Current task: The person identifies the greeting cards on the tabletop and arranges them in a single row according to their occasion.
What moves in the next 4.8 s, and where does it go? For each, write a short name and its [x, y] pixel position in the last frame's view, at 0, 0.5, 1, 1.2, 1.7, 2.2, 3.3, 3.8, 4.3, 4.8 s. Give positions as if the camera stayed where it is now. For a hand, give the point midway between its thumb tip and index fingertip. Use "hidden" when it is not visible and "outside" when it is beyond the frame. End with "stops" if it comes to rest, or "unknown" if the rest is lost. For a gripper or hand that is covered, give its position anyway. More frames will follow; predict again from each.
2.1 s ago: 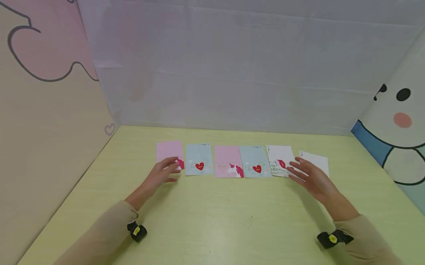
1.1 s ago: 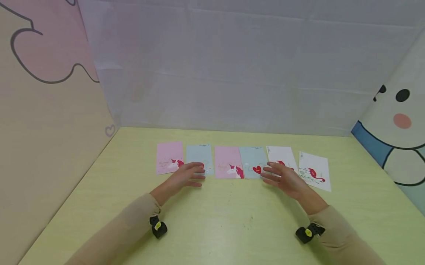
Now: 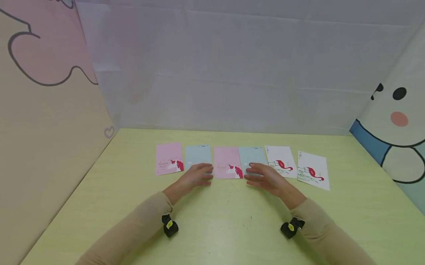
pink unicorn greeting card: [228, 163] [228, 163] [229, 162] [229, 162] [227, 160] [221, 166] [193, 176] [177, 184] [163, 190] [154, 196]
left hand: [211, 168] [212, 168] [213, 167] [212, 167] [212, 167] [206, 173] [176, 178] [160, 185] [147, 191] [138, 197]
right hand: [249, 166] [247, 166] [240, 167] [241, 166] [240, 166] [236, 173] [208, 180] [193, 186] [179, 191] [169, 195]

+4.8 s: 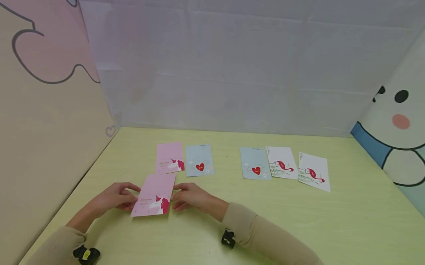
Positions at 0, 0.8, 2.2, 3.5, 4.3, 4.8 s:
pink unicorn greeting card: [155, 194] [149, 198] [152, 202] stops
left hand: [139, 195] [134, 198] [144, 168] [154, 158] stops
right hand: [170, 194] [162, 199] [185, 170] [191, 154] [186, 156] [184, 157]

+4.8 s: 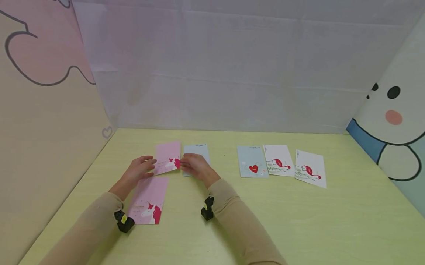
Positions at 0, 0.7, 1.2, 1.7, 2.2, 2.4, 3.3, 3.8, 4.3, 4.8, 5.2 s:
pink unicorn greeting card: [168, 158] [171, 157] [173, 157] [175, 159] [180, 164] [184, 166] [186, 180] [184, 189] [182, 196] [181, 200] [180, 199]
left hand: [153, 158] [157, 160] [159, 159] [160, 160] [165, 164] [168, 166] [171, 176] [168, 183] [168, 188] [168, 192] [168, 192]
right hand: [181, 157] [180, 160] [184, 160] [188, 164] [193, 170] [197, 172] [201, 178] [199, 184] [198, 190] [197, 194] [196, 194]

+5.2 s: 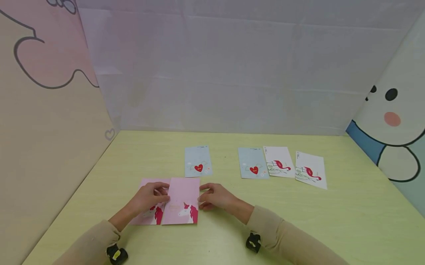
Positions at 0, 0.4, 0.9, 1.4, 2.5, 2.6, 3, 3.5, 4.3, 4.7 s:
light blue heart greeting card: [198, 161] [198, 161] [198, 161] [198, 161] [198, 161] [198, 161] [199, 162] [199, 161] [206, 158] [212, 158]
left hand: [169, 193] [169, 193] [170, 191] [177, 173] [182, 158] [182, 158] [184, 157] [184, 158] [192, 157] [198, 158]
right hand: [197, 194] [197, 195] [201, 188] [221, 163] [222, 153] [220, 153] [217, 154] [217, 154] [221, 157] [227, 157]

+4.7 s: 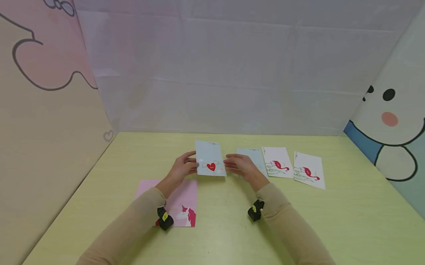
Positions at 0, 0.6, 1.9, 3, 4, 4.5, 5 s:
light blue heart greeting card: [211, 158] [219, 162] [226, 184] [224, 199] [222, 202] stops
left hand: [196, 158] [204, 162] [210, 181] [208, 197] [206, 200] [205, 200] [206, 187]
right hand: [226, 158] [233, 162] [240, 181] [237, 194] [235, 197] [234, 197] [238, 189]

